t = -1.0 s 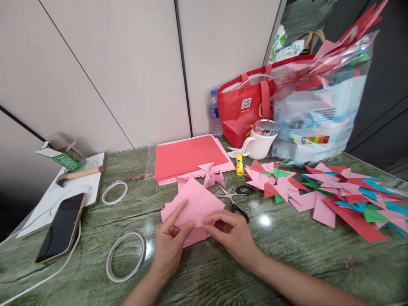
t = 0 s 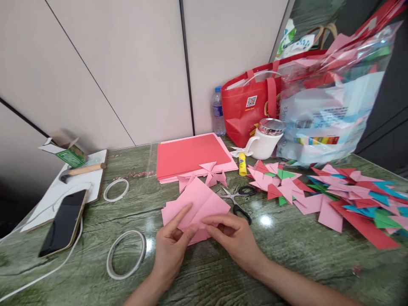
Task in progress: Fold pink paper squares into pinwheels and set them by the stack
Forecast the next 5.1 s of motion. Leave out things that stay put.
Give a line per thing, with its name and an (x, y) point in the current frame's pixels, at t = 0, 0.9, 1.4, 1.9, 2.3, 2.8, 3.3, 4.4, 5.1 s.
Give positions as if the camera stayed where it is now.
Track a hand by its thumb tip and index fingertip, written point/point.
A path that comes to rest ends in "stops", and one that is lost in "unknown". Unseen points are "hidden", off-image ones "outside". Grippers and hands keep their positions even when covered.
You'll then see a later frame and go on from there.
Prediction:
left hand: (197, 224)/(189, 206) (200, 227)/(193, 208) (202, 228)/(195, 208) (201, 227)/(196, 208) (200, 226)/(195, 207) (200, 227)/(197, 210) (201, 228)/(197, 212) stops

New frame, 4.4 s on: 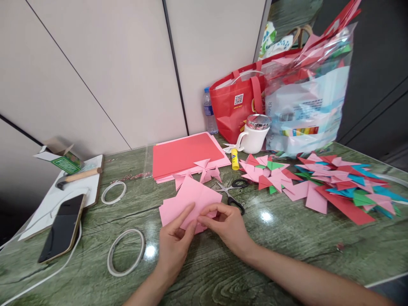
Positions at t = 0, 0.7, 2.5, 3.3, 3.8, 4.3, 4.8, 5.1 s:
pink paper square with folded corners: (192, 200) (191, 200) (191, 196) (189, 184) (186, 199) (194, 202) stops
left hand: (197, 222)/(194, 206) (198, 223)/(194, 206) (186, 215)/(176, 189) (180, 210)/(160, 187) (183, 209)/(179, 199) (196, 219)/(195, 206) (196, 220)/(193, 202) (197, 220)/(194, 202)
right hand: (197, 219)/(200, 217) (198, 219)/(200, 214) (199, 217)/(201, 215) (202, 216)/(195, 200) (202, 224)/(190, 222) (199, 220)/(210, 208) (200, 219)/(203, 215) (199, 220)/(201, 213)

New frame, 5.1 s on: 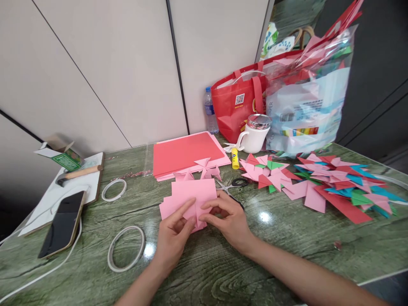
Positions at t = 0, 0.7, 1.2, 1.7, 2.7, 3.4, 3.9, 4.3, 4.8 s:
pink paper square with folded corners: (194, 200) (194, 199) (194, 197) (192, 197) (192, 201) (195, 200) (195, 200) (187, 196) (195, 201)
left hand: (196, 217)/(194, 199) (200, 220)/(194, 200) (200, 223)/(199, 206) (198, 221)/(199, 207) (199, 219)/(197, 206) (200, 221)/(199, 207) (198, 220)/(199, 206) (192, 216)/(190, 199) (204, 224)/(200, 201)
right hand: (199, 216)/(201, 210) (200, 215)/(201, 209) (199, 216)/(201, 209) (203, 209)/(203, 206) (206, 206)/(209, 190) (201, 219)/(200, 195) (204, 214)/(202, 196) (210, 200)/(208, 182) (204, 212)/(203, 191)

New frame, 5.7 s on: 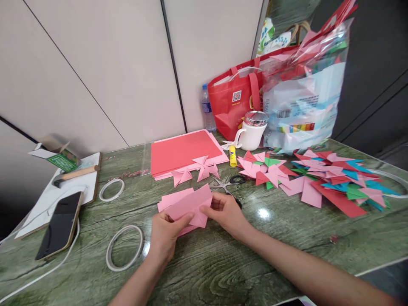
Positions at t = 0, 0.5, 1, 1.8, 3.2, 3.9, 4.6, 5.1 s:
pink paper square with folded corners: (190, 207) (191, 204) (191, 203) (194, 197) (189, 201) (194, 203) (189, 204) (193, 201)
left hand: (194, 214)/(189, 207) (196, 214)/(192, 208) (196, 215)/(192, 208) (194, 212)/(193, 213) (199, 215)/(195, 213) (181, 202)/(182, 199) (178, 203)/(178, 196) (187, 208)/(185, 194)
right hand: (199, 209)/(198, 204) (199, 210)/(198, 206) (195, 219)/(196, 202) (199, 211)/(201, 193) (196, 221)/(202, 218) (200, 209)/(207, 196) (201, 207)/(192, 211) (194, 219)/(195, 218)

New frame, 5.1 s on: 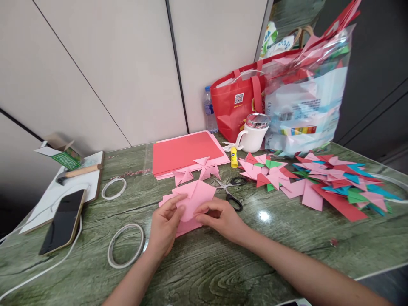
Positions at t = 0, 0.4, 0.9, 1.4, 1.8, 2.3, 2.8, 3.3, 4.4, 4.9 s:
pink paper square with folded corners: (194, 201) (197, 200) (198, 200) (199, 199) (199, 199) (199, 199) (198, 199) (197, 199) (127, 72) (115, 68)
left hand: (188, 208)/(186, 194) (198, 216)/(194, 196) (200, 218)/(196, 199) (200, 217)/(198, 204) (200, 219)/(200, 206) (200, 218)/(200, 206) (200, 218)/(201, 206) (198, 217)/(197, 205) (149, 106)/(134, 88) (139, 106)/(125, 90)
right hand: (195, 218)/(195, 218) (199, 208)/(206, 206) (200, 207)/(206, 207) (199, 207)/(204, 208) (199, 208)/(203, 209) (199, 209)/(203, 209) (200, 208)/(203, 208) (197, 217)/(199, 206) outside/(129, 289) unknown

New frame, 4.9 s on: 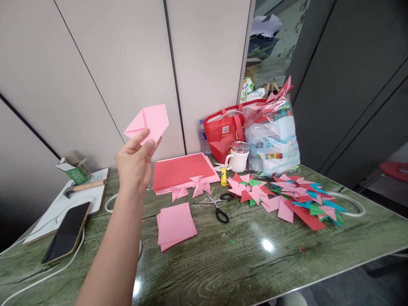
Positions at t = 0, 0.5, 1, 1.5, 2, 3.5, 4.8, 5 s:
pink paper square with folded corners: (149, 123) (166, 149) (185, 221) (183, 208) (190, 217) (192, 214) stops
left hand: (158, 141)/(152, 133) (170, 164)/(165, 155) (181, 229)/(180, 224) (172, 209)/(169, 199) (184, 218)/(184, 207) (195, 227)/(191, 209) (194, 225)/(192, 210) (193, 225)/(192, 212)

